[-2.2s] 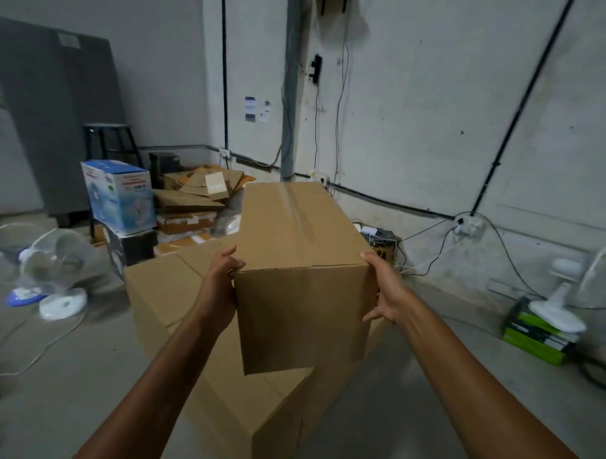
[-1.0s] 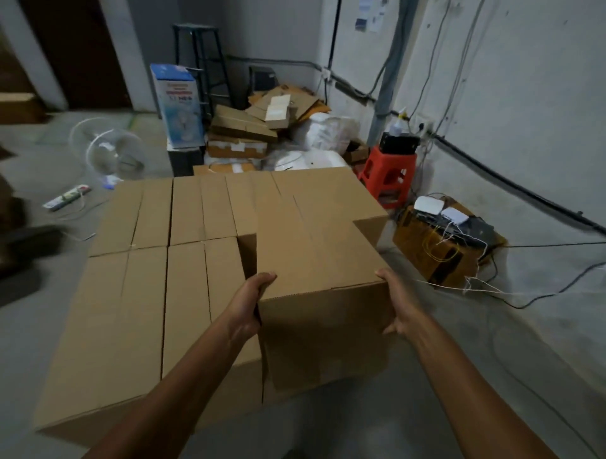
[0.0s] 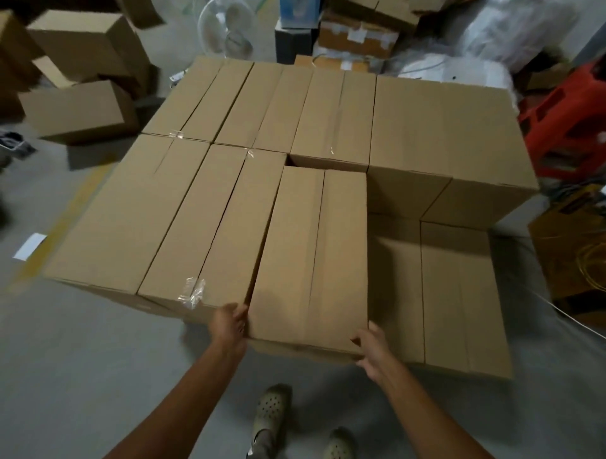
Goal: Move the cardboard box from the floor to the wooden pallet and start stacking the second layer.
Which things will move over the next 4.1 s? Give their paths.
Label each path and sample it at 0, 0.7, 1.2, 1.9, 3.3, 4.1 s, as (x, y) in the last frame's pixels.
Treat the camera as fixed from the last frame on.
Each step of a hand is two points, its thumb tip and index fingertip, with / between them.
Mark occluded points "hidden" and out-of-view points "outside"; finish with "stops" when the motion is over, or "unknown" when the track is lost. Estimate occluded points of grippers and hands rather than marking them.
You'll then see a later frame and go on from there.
brown cardboard box with taped seam: (314, 257) (309, 242) (308, 239) (307, 280) hidden hidden
left hand: (241, 307)/(244, 306) (220, 291)/(241, 289) (220, 285)/(242, 286) (240, 320)/(214, 265) outside outside
right hand: (349, 335)/(364, 321) (342, 326)/(356, 310) (340, 320)/(355, 306) (340, 348)/(379, 286) outside outside

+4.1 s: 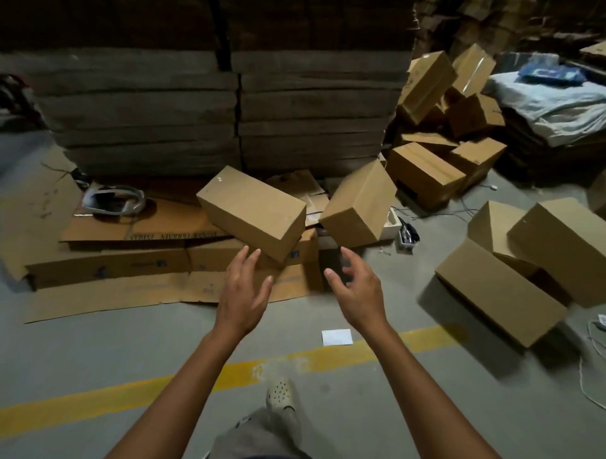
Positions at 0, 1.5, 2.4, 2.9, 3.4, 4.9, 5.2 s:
brown cardboard box with crinkled tape ends: (253, 212) (252, 202) (265, 169) (310, 160) (343, 197) hidden hidden
left hand: (268, 276)/(257, 252) (255, 220)/(268, 236) (229, 133)/(224, 132) (273, 111)/(282, 122) (345, 124)/(350, 158) unknown
right hand: (328, 268)/(343, 246) (296, 204)/(299, 204) (280, 135)/(289, 135) (334, 131)/(362, 133) (383, 192)/(420, 207) unknown

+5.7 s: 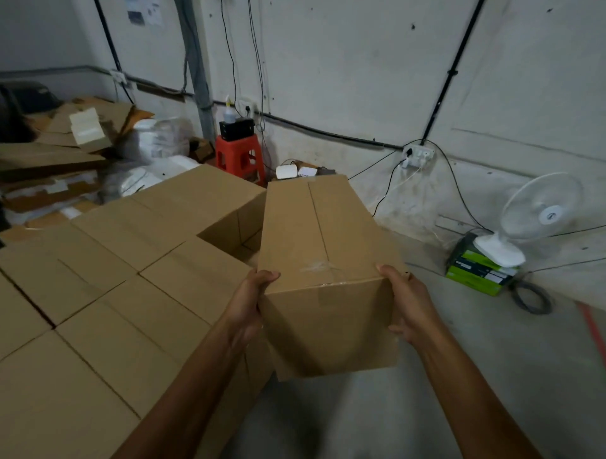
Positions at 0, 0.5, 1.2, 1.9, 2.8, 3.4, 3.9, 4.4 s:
brown cardboard box with crinkled tape ends: (327, 270) (343, 233) (286, 236) (273, 257) (262, 257) stops
left hand: (279, 274)/(283, 271) (331, 227)/(328, 230) (288, 230)/(283, 231) (295, 281)/(298, 275) (277, 291)/(280, 285) (275, 288)/(286, 293) (305, 216)/(280, 218) (373, 207)/(349, 201)
right hand: (379, 262)/(384, 271) (381, 196)/(384, 204) (321, 210)/(322, 217) (326, 254)/(321, 253) (315, 257)/(308, 248) (313, 257)/(307, 251) (309, 211)/(302, 199) (383, 184)/(360, 173)

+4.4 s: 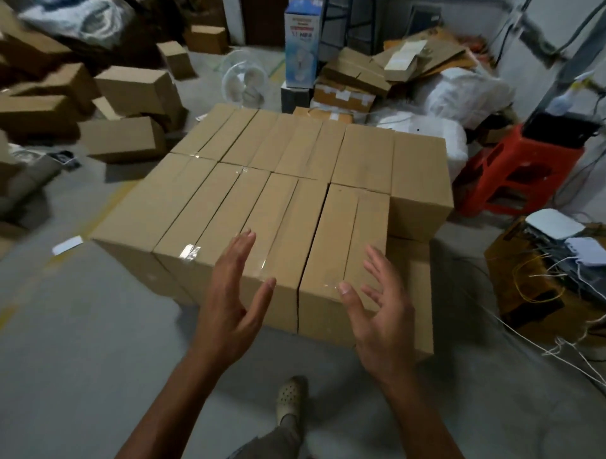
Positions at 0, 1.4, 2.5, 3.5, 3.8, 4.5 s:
left hand: (273, 280)/(253, 234) outside outside outside outside outside
right hand: (345, 284)/(369, 242) outside outside outside/(9, 150) outside outside

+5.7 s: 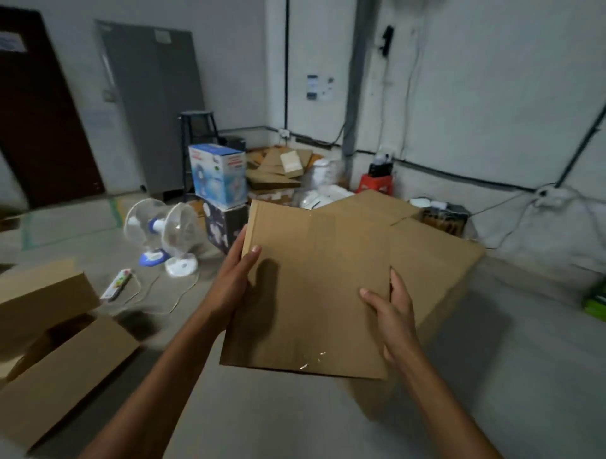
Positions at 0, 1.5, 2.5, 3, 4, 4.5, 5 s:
plain brown cardboard box: (312, 292) outside (523, 215) (495, 218) (457, 230) (458, 229) (468, 222)
left hand: (261, 241)/(247, 221) (564, 205)/(571, 208) (519, 205)/(517, 204) (503, 218)/(505, 221) (478, 249)/(475, 253) (476, 247)/(474, 248) (497, 243)/(478, 236)
right hand: (358, 289)/(382, 265) outside (547, 201)/(544, 207) (523, 213)/(518, 217) (489, 238)/(482, 236) (490, 238)/(484, 235) (483, 234)/(474, 226)

